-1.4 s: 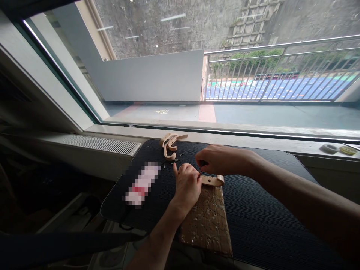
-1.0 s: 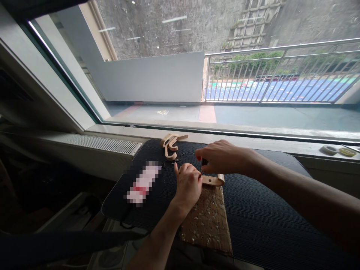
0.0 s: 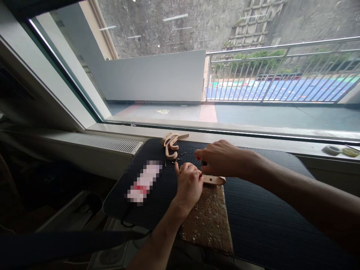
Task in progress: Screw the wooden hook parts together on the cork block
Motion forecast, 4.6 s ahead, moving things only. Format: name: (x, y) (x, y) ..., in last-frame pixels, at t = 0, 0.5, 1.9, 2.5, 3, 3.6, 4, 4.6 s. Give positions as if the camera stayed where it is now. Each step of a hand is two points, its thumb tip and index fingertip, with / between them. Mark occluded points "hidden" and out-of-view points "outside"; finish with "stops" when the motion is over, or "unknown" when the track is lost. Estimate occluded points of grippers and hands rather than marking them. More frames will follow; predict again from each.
right hand: (205, 164)/(205, 164) (205, 165)/(205, 165) (206, 163)/(209, 168) (207, 164)/(211, 169) (204, 164)/(208, 167) (205, 164)/(206, 167) (209, 164)/(213, 167) (208, 166)/(206, 165)

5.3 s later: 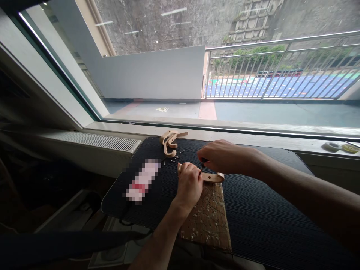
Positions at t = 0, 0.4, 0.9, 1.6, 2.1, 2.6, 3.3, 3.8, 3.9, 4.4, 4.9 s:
right hand: (208, 162)/(208, 166) (210, 163)/(207, 164) (208, 162)/(207, 164) (201, 159)/(206, 162) (202, 162)/(206, 162) (201, 161)/(208, 162) (206, 162)/(206, 163) (206, 163)/(204, 165) (203, 163)/(204, 165) stops

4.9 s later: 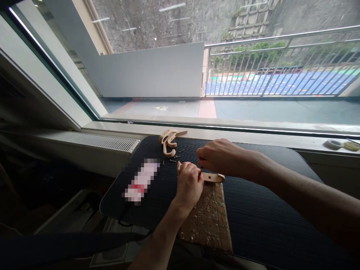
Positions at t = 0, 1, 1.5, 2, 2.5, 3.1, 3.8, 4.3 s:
small black-handled screwdriver: (201, 164) (202, 166) (200, 164) (199, 164) (198, 163) (205, 157) (210, 157) (207, 159)

